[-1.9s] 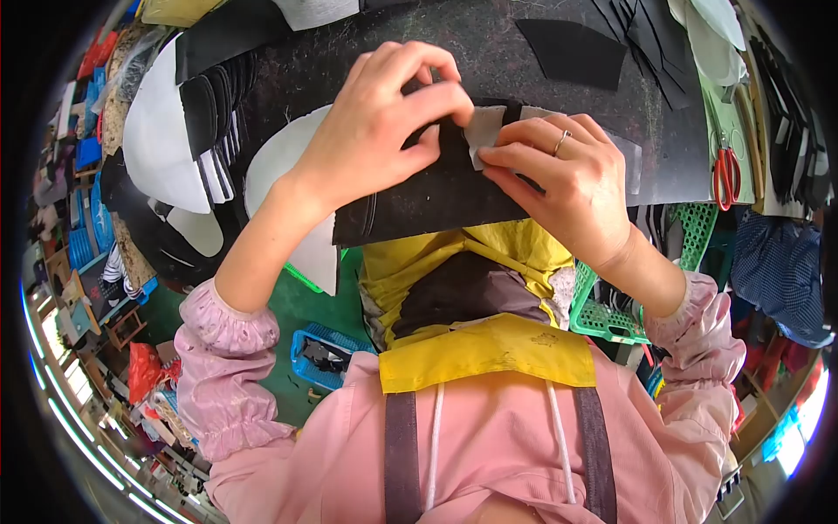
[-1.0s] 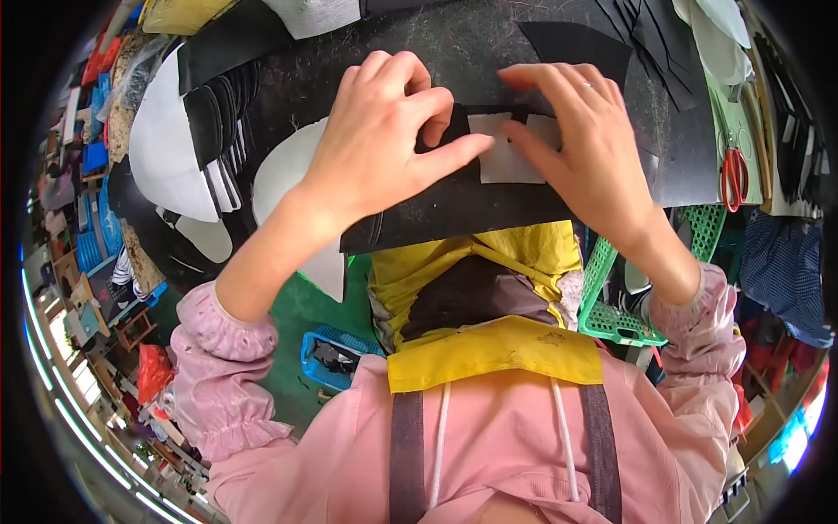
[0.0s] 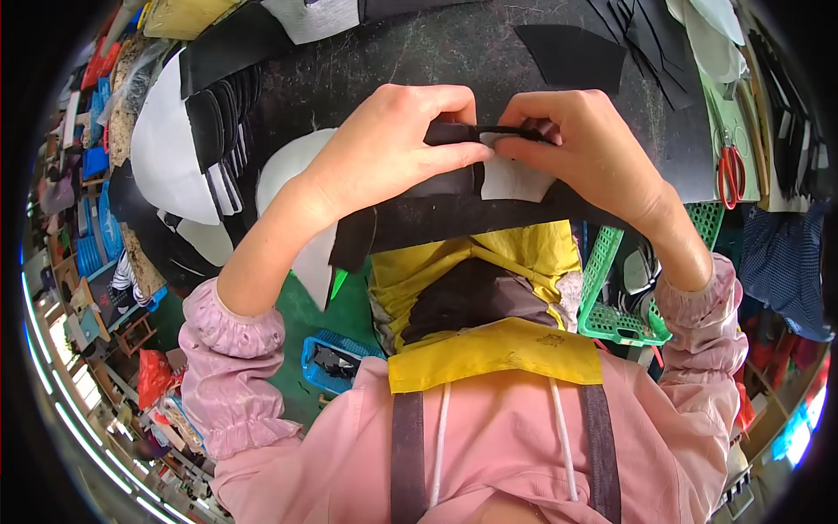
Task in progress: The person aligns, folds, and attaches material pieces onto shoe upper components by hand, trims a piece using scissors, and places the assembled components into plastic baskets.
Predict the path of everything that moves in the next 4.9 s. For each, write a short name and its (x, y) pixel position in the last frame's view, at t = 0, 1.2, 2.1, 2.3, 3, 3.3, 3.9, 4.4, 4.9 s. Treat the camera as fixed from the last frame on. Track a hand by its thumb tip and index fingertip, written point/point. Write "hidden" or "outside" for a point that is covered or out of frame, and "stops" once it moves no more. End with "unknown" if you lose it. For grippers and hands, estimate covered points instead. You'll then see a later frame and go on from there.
black and white shoe upper: (491, 168) (473, 122) (476, 122) (485, 121) (488, 129) (487, 125) (453, 113) (489, 136) (494, 196)
left hand: (476, 154)/(454, 128) (446, 142)/(455, 128) (443, 118)/(433, 84) (450, 124)/(442, 97) (466, 112)/(444, 92) (477, 122)/(467, 106) (468, 82)/(459, 131) (493, 119)/(488, 109) (490, 172)/(505, 159)
right hand: (511, 149)/(514, 126) (498, 156)/(497, 148) (487, 114)/(483, 73) (486, 107)/(490, 77) (507, 125)/(501, 91) (508, 140)/(493, 106) (541, 104)/(527, 78) (542, 116)/(536, 95) (554, 203)/(539, 176)

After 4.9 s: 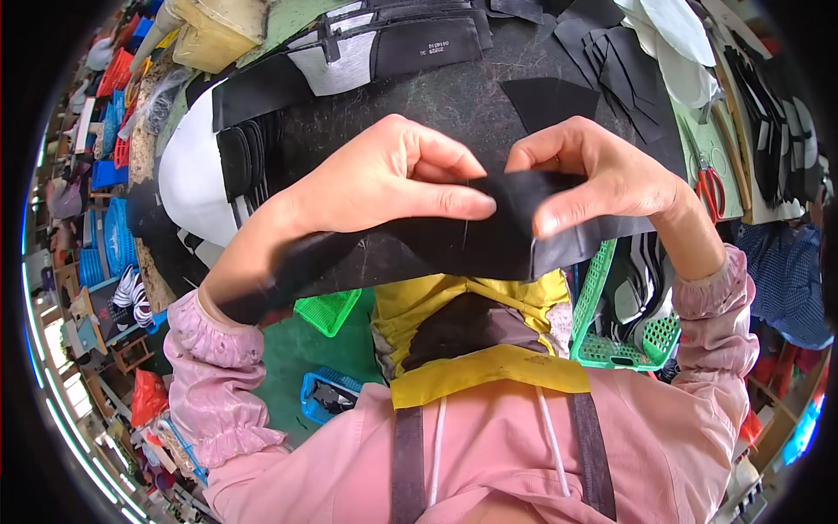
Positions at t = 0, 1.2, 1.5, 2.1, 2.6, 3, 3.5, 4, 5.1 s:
black and white shoe upper: (478, 229) (450, 191) (460, 189) (491, 181) (492, 164) (493, 171) (490, 169) (477, 159) (484, 169)
black fabric patch: (550, 102) (550, 102) (550, 102) (543, 106) (553, 113) (551, 119) (579, 123) (519, 181) (511, 171)
left hand: (474, 211)/(487, 200) (337, 200)/(366, 181) (369, 247)/(397, 218) (476, 171)/(462, 149) (469, 166)/(459, 140) (471, 167)/(470, 138) (465, 167)/(467, 139) (459, 142)/(473, 121) (459, 162)/(492, 157)
right hand: (523, 232)/(513, 212) (578, 187)/(553, 163) (540, 204)/(512, 182) (561, 103)/(554, 69) (573, 102)/(570, 79) (566, 105)/(564, 92) (590, 105)/(574, 73) (525, 159)/(518, 153) (535, 149)/(534, 134)

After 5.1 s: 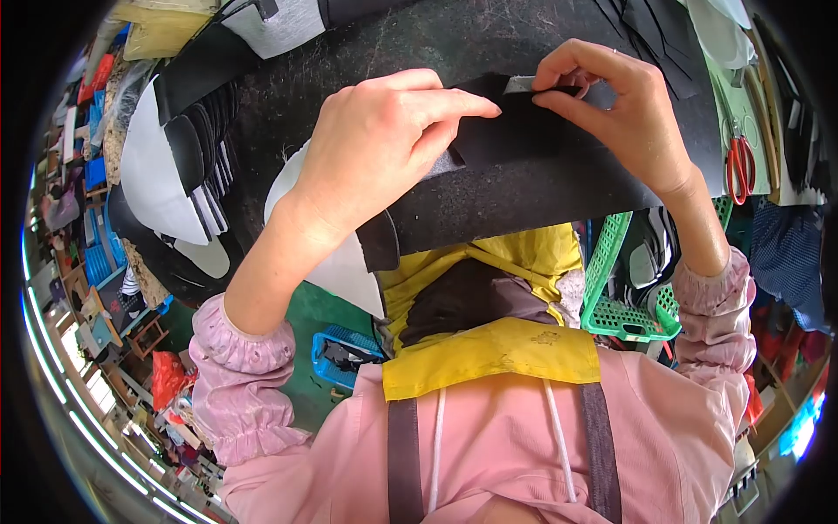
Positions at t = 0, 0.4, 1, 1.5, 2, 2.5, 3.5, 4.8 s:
black and white shoe upper: (471, 128) (477, 128) (462, 150) (454, 211) (443, 280) (490, 279) (479, 260) (479, 260)
black fabric patch: (513, 124) (509, 130) (491, 158) (478, 222) (468, 284) (503, 287) hidden hidden
black and white shoe upper: (271, 26) (271, 26) (271, 26) (271, 26) (271, 26) (270, 25) (269, 22) (470, 142)
black fabric patch: hidden hidden hidden hidden hidden hidden outside (609, 42)
left hand: (444, 116)/(487, 108) (438, 120)/(483, 117) (417, 149)/(429, 152) (427, 213)/(424, 155) (398, 298)/(393, 257) (490, 288)/(477, 245) (275, 47)/outside (468, 132)/(445, 105)
right hand: (544, 98)/(542, 78) (519, 93)/(523, 64) (495, 133)/(494, 91) (521, 220)/(523, 179) (512, 280)/(514, 251) (513, 284)/(521, 254) outside (532, 131)/(536, 108)

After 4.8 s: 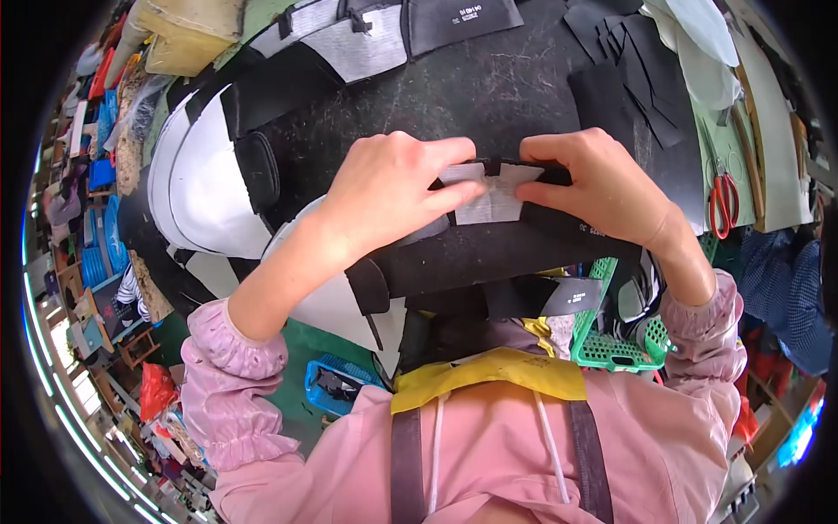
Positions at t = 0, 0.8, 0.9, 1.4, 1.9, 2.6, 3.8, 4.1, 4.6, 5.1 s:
black fabric patch: (600, 101) (600, 101) (600, 101) (633, 81) (557, 168) (489, 201) (494, 198) (508, 195) (483, 198) (488, 202)
left hand: (473, 189)/(453, 162) (461, 174)/(443, 153) (466, 179)/(448, 154) (475, 179)/(476, 157) (445, 188)/(457, 149) (444, 188)/(462, 157) (441, 208)/(481, 194) (439, 203)/(481, 190) (439, 193)/(427, 174) (447, 192)/(431, 168)
right hand: (529, 190)/(533, 168) (521, 255)/(487, 229) (575, 195)/(564, 172) (636, 103)/(649, 80) (567, 163)/(565, 150) (517, 174)/(517, 157) (508, 161)/(505, 144) (531, 256)/(513, 223) (511, 244)/(494, 180) (516, 204)/(528, 166)

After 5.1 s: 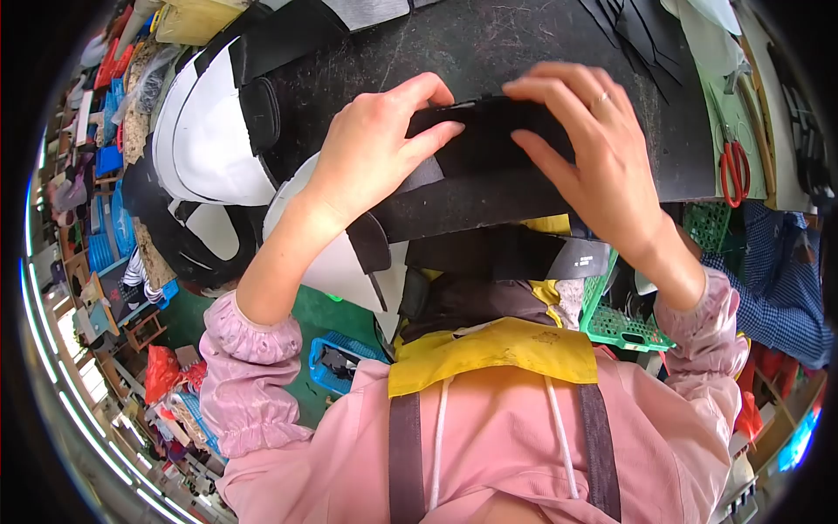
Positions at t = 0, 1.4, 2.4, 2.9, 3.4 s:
black and white shoe upper: (469, 141) (482, 252) stops
black and white shoe upper: (363, 12) (445, 126) (458, 122) (458, 122) (465, 125)
black fabric patch: hidden outside (565, 28) (527, 33) (541, 109)
black fabric patch: hidden hidden (514, 1) outside (604, 14)
left hand: (449, 130)/(432, 108) (449, 133)/(453, 97) outside/(512, 29) (480, 5)/(493, 30) (465, 110)/(454, 94)
right hand: (519, 134)/(529, 95) outside (585, 25)/(573, 18) (565, 55)/outside (564, 107)/(563, 97)

